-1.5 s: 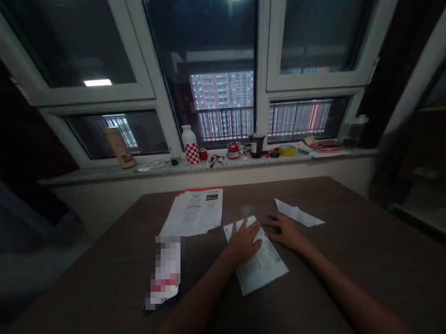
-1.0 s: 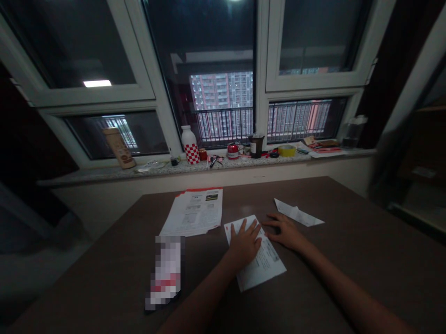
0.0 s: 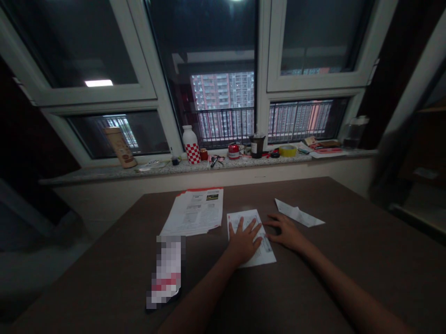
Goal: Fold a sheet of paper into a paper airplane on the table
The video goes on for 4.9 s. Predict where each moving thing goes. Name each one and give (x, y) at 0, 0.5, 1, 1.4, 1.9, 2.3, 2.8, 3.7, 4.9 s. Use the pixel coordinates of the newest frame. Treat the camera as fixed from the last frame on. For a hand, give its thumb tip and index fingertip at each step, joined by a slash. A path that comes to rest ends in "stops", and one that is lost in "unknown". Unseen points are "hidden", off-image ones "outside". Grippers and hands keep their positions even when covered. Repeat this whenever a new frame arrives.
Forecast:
white printed paper sheet with red stripe: (249, 237) (247, 230) (247, 228) (244, 223) (243, 221) (245, 226) (247, 233) (250, 244) (251, 252)
left hand: (262, 240)/(263, 224) (258, 232)/(258, 223) (260, 235)/(260, 221) (258, 229)/(257, 217) (255, 228)/(256, 216) unknown
right hand: (267, 236)/(264, 224) (267, 237)/(264, 224) (267, 239)/(264, 224) (268, 241)/(264, 224) (269, 241)/(264, 227) (268, 238)/(265, 237) (267, 233)/(264, 231) (267, 231)/(264, 229) (265, 224)/(262, 221)

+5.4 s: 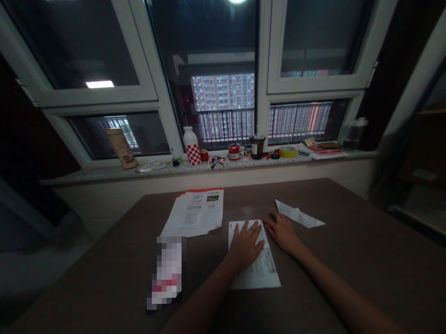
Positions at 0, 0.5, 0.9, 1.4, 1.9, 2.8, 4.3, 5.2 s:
white printed paper sheet with red stripe: (252, 252) (249, 244) (253, 238) (254, 235) (252, 230) (253, 236) (253, 227) (254, 229)
left hand: (264, 243)/(262, 227) (256, 233)/(254, 233) (267, 260)/(263, 234) (264, 267)/(265, 246) (256, 242)/(256, 245) (256, 273)/(255, 251) (250, 227)/(246, 213) (251, 233)/(253, 225)
right hand: (267, 226)/(262, 219) (268, 242)/(260, 240) (271, 236)/(265, 230) (272, 235)/(265, 229) (276, 240)/(268, 238) (274, 247)/(268, 239) (271, 224)/(271, 226) (267, 231)/(261, 229)

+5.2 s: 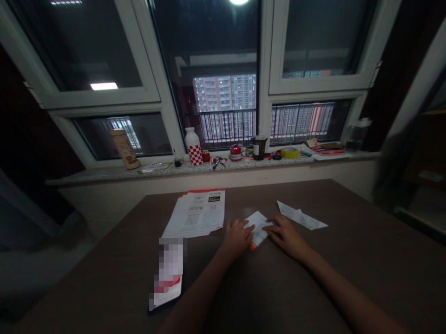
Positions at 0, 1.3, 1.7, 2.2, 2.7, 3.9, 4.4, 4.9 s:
white printed paper sheet with red stripe: (256, 230) (267, 241) stops
right hand: (269, 233)/(263, 230) (273, 235)/(264, 229) (271, 240)/(262, 231) (272, 241)/(254, 232) stops

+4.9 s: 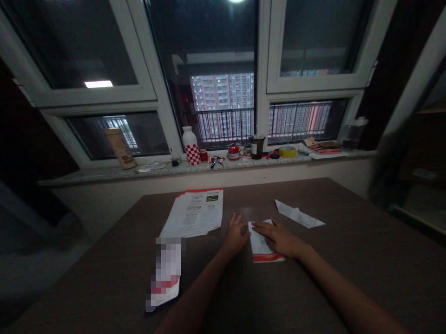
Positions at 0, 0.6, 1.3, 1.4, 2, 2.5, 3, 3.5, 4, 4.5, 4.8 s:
left hand: (249, 235)/(251, 226) (247, 234)/(250, 225) (248, 236)/(248, 225) (248, 236)/(249, 226) (246, 234)/(249, 225) (247, 234)/(248, 222) (255, 239)/(253, 227) (256, 244)/(251, 227) stops
right hand: (269, 242)/(252, 228) (270, 242)/(251, 230) (270, 242)/(251, 230) (270, 243)/(250, 229) (270, 243)/(250, 230) (270, 242)/(250, 231) (268, 242)/(252, 229) (272, 232)/(268, 233) (275, 232)/(273, 232) (278, 237)/(274, 233) (281, 245)/(273, 233)

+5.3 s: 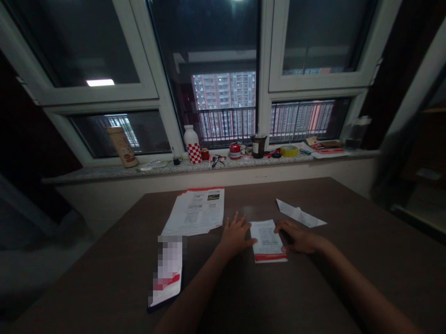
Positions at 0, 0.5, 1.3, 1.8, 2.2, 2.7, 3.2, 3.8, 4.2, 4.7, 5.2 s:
white printed paper sheet with red stripe: (267, 240) (267, 241) (257, 236) (255, 237) (255, 238) (255, 238) (254, 238) (255, 237) (255, 238) hidden hidden
right hand: (286, 253)/(276, 234) (290, 262)/(275, 234) (272, 242)/(266, 232) (269, 237)/(265, 236) (268, 231)/(265, 230) (269, 228)/(263, 223) (267, 224)/(262, 220) (267, 226)/(263, 222) (266, 226)/(265, 224) (268, 235)/(264, 224) (273, 251)/(265, 226)

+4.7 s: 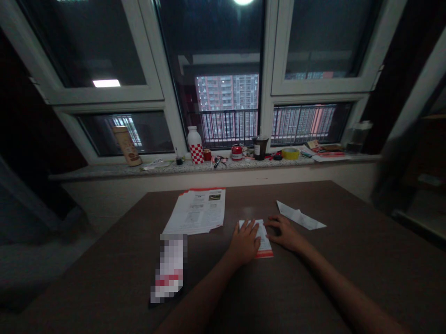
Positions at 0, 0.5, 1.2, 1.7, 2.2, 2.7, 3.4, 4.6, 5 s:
right hand: (268, 236)/(265, 225) (273, 252)/(265, 227) (272, 236)/(268, 233) (271, 238)/(268, 238) (269, 230)/(266, 230) (268, 226)/(263, 222) (268, 226)/(263, 220) (272, 247)/(265, 227) (275, 257)/(265, 226)

